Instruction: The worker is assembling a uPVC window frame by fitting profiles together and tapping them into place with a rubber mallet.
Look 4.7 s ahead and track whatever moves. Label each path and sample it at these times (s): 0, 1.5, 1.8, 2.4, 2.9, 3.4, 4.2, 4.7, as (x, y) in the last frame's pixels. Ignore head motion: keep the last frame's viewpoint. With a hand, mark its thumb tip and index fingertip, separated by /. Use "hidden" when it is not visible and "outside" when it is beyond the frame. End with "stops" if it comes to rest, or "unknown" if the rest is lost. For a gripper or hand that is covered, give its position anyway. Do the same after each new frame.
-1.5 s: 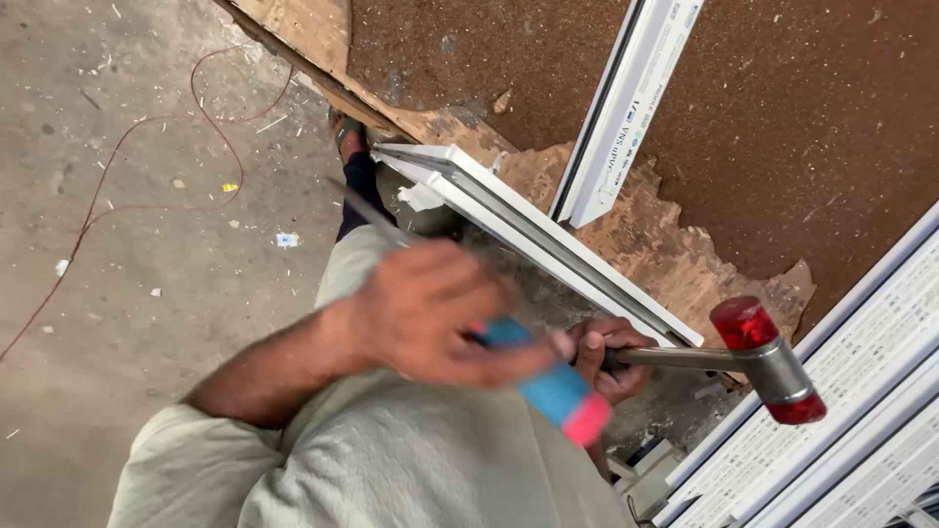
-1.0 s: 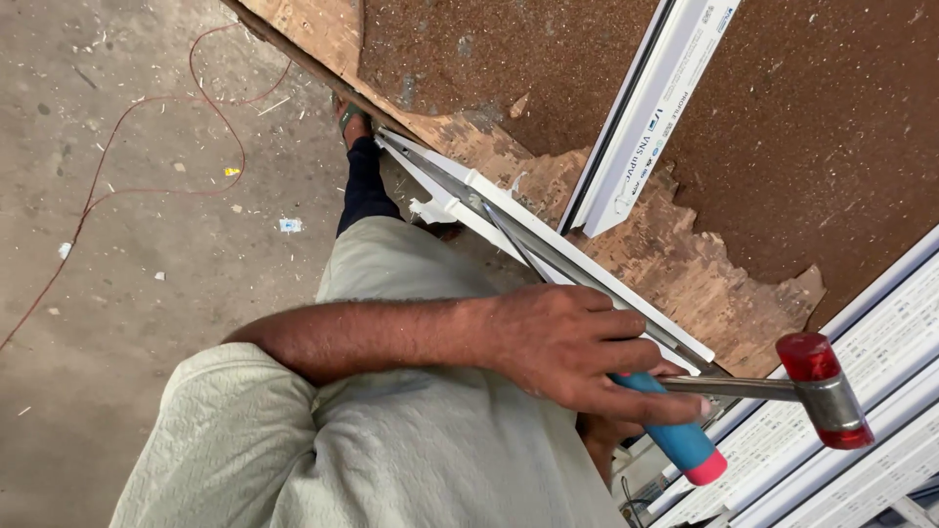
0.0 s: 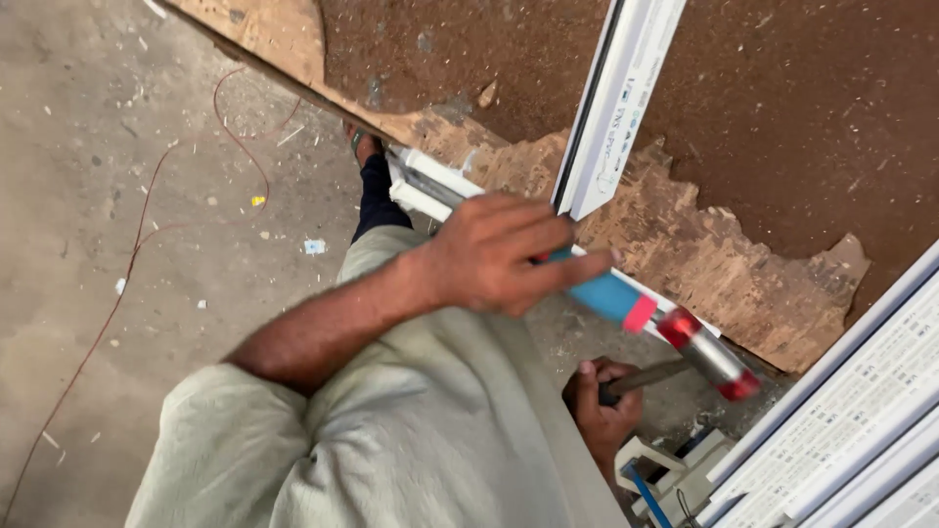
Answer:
chisel with blue and pink handle: (558, 267) (597, 322) (583, 362) (579, 357) (567, 339) (391, 193) (396, 189) (374, 172)
red-faced mallet with steel shaft: (671, 368) (734, 487) (742, 484) (687, 492) (734, 413) (735, 392) (718, 296) (684, 255)
white uPVC window frame: (550, 257) (550, 257) (550, 257) (550, 257) (550, 257) (572, 230) (599, 228) (612, 289)
left hand: (592, 292)/(612, 277) (602, 332)/(640, 327) (599, 365)/(627, 361) (597, 349)/(617, 360) (592, 334)/(611, 323) (442, 219)/(415, 189) (451, 209)/(430, 187) (437, 187)/(399, 164)
right hand: (591, 372)/(606, 383) (692, 419)/(705, 438) (652, 402)/(670, 418) (611, 376)/(621, 386) (648, 362)/(653, 363) (632, 324)/(641, 336) (615, 274)/(633, 284) (598, 273)/(615, 279)

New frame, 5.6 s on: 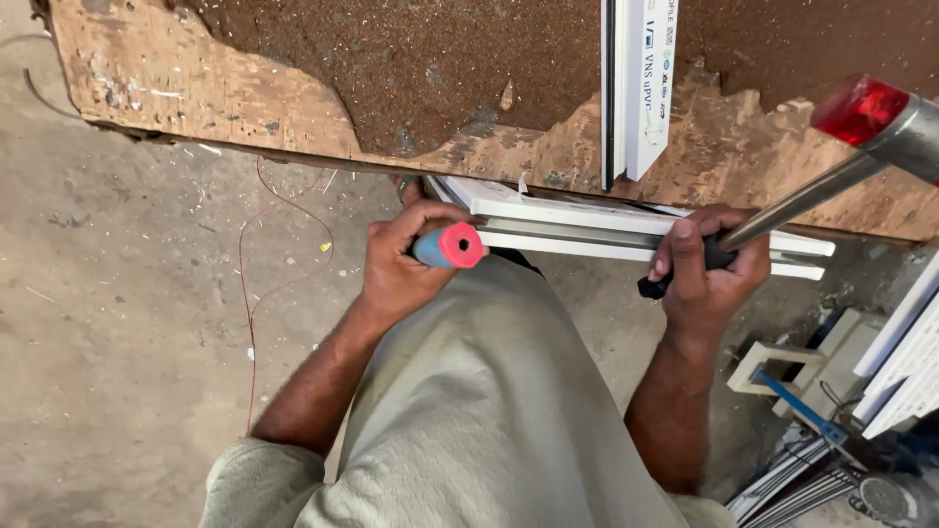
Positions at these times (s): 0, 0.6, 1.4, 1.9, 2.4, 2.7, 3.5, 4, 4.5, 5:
chisel with blue and pink handle: (430, 248) (434, 268) (447, 281) (437, 267) (438, 270) (442, 281) (456, 307) (452, 280) (417, 234) (434, 218)
red-faced mallet with steel shaft: (814, 194) (803, 205) (794, 191) (799, 190) (798, 195) (798, 192) (800, 198) (787, 190) (798, 189) (777, 201)
white uPVC window frame: (616, 232) (595, 234) (612, 245) (615, 250) (614, 254) (621, 254) (630, 265) (636, 274) (671, 264) (660, 260)
left hand: (479, 247)/(459, 217) (461, 265)/(476, 222) (477, 256)/(475, 234) (474, 262)/(468, 220) (468, 255)/(481, 215) (478, 264)/(476, 241) (475, 297)/(534, 269) (467, 273)/(509, 226) (458, 236)/(466, 207) (485, 226)/(485, 198)

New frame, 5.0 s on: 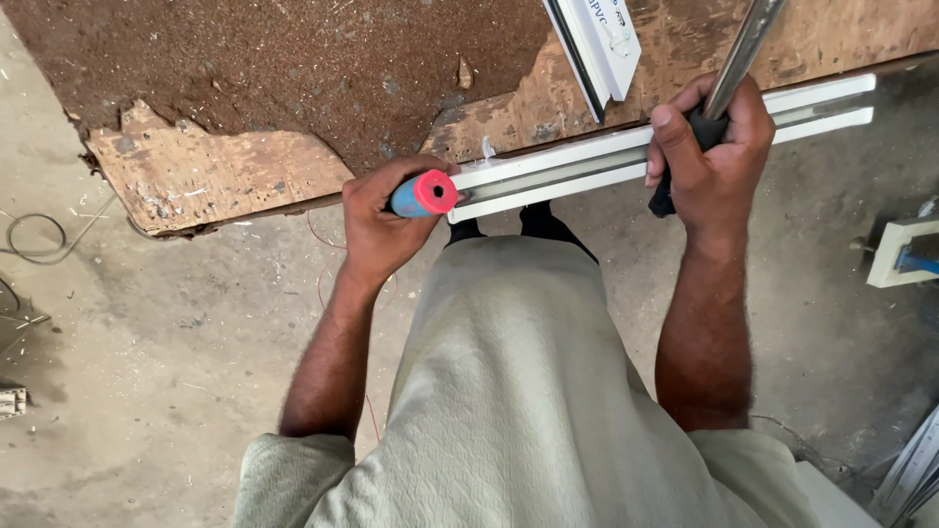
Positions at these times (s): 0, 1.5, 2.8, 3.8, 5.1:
chisel with blue and pink handle: (406, 199) (574, 279) (430, 163) (322, 219) (331, 241)
red-faced mallet with steel shaft: (744, 51) outside (645, 136) (732, 66) (630, 135)
white uPVC window frame: (624, 155) (499, 164) (480, 175) (492, 167) (490, 170)
left hand: (458, 193)/(446, 166) (592, 254)/(626, 260) (446, 132)/(440, 114) (341, 186)/(318, 175) (381, 240)/(352, 212)
right hand: (656, 107)/(680, 116) (589, 75)/(619, 65) (607, 200)/(626, 198) (627, 118)/(643, 90) (577, 157)/(593, 130)

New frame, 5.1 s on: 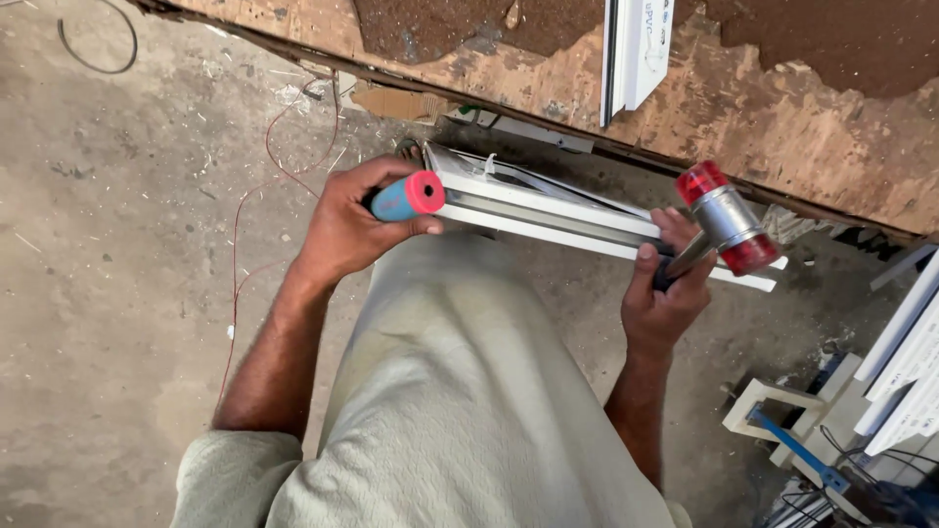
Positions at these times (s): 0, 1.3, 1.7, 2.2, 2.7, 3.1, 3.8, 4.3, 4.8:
chisel with blue and pink handle: (389, 202) (305, 294) (475, 373) (474, 353) (475, 327) (475, 318) (479, 321) (473, 315) (465, 313)
red-faced mallet with steel shaft: (698, 246) (551, 276) (547, 272) (619, 328) (633, 405) (635, 414) (669, 455) (607, 373) (692, 429)
white uPVC window frame: (580, 217) (430, 273) (436, 276) (435, 255) stops
left hand: (437, 225)/(424, 186) (328, 283)/(304, 270) (472, 422)/(521, 377) (479, 388)/(516, 342) (485, 361)/(505, 316) (491, 348)/(506, 306) (494, 354)/(509, 314) (486, 346)/(501, 308) (482, 345)/(497, 306)
right hand: (645, 242)/(667, 226) (531, 314)/(540, 289) (518, 310)/(530, 289) (556, 338)/(572, 337) (564, 387)/(569, 392) (609, 440)/(602, 435) (637, 406)/(637, 409) (583, 388)/(583, 402) (617, 379)/(614, 385)

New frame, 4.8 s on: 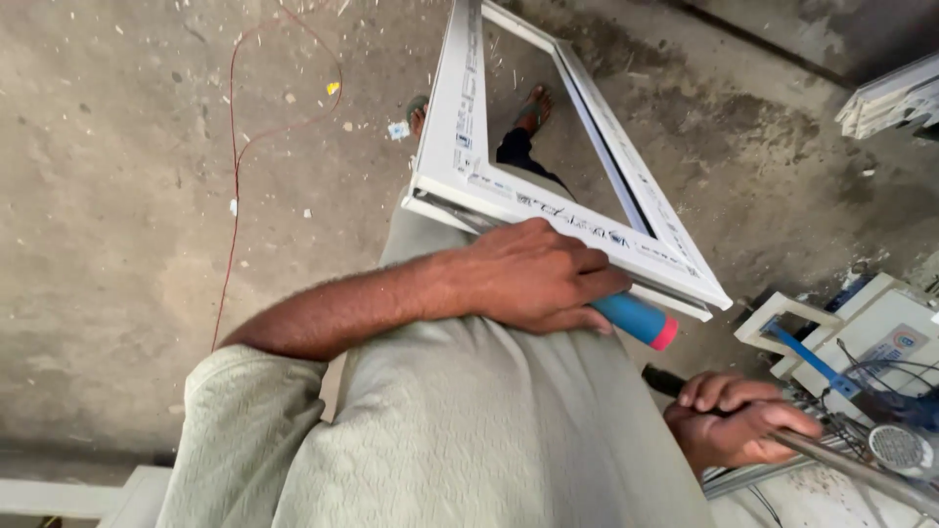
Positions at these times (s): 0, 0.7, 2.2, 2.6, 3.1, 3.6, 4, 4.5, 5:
chisel with blue and pink handle: (580, 292) (594, 334) (577, 297) (569, 283) (594, 334) (347, 180) (377, 197) (352, 226) (586, 368)
red-faced mallet with steel shaft: (836, 462) (698, 323) (740, 362) (739, 361) (745, 343) (654, 339) (682, 348) (709, 333) (790, 356)
left hand: (602, 337)/(619, 287) (616, 405)/(664, 351) (594, 306)/(639, 299) (581, 291)/(624, 283) (596, 356)/(666, 372) (413, 204)/(392, 160) (422, 201)/(422, 176) (395, 235)/(401, 207) (585, 385)/(664, 406)
right hand: (746, 385)/(733, 385) (649, 315)/(661, 295) (705, 369)/(712, 380) (659, 344)/(667, 364) (669, 314)/(678, 319) (637, 281)/(655, 286) (677, 278)/(673, 283) (677, 275)/(676, 283) (693, 322)/(716, 326)

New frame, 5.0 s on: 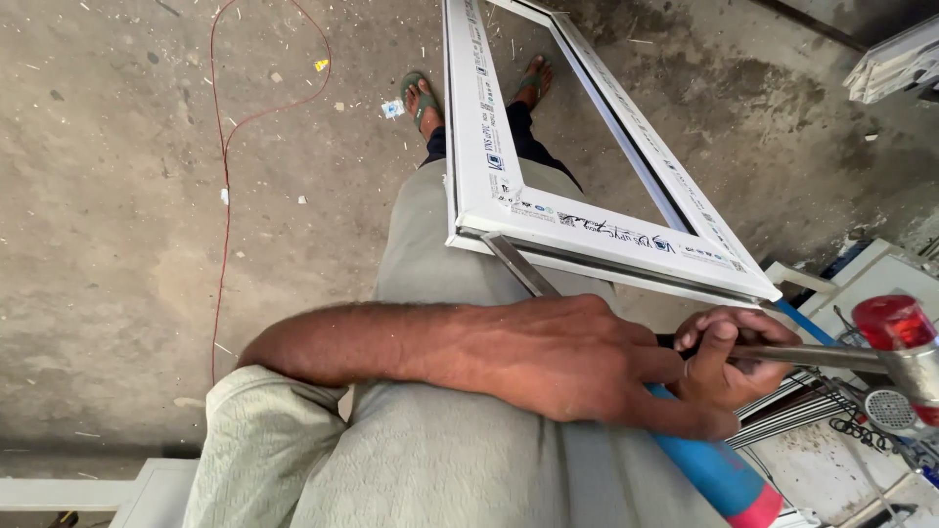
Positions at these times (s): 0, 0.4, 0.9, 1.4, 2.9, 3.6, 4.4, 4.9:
chisel with blue and pink handle: (638, 396) (627, 351) (639, 338) (630, 334) (619, 313) (623, 317) (577, 270) (618, 312)
red-faced mallet with steel shaft: (829, 356) (831, 357) (796, 393) (811, 407) (708, 316) (791, 349) (685, 321) (777, 323)
left hand: (637, 412)/(727, 438) (645, 358)/(720, 355) (654, 340)/(725, 333) (648, 336)/(706, 323) (648, 325)/(714, 310) (639, 313)/(713, 310) (586, 275)/(654, 263) (629, 318)/(701, 311)
right hand: (727, 323)/(748, 324) (726, 334)/(738, 337) (715, 365)/(749, 365) (757, 375)/(787, 384) (647, 343)/(653, 351) (703, 333)/(728, 328) (634, 332)/(644, 343) (674, 326)/(708, 311)

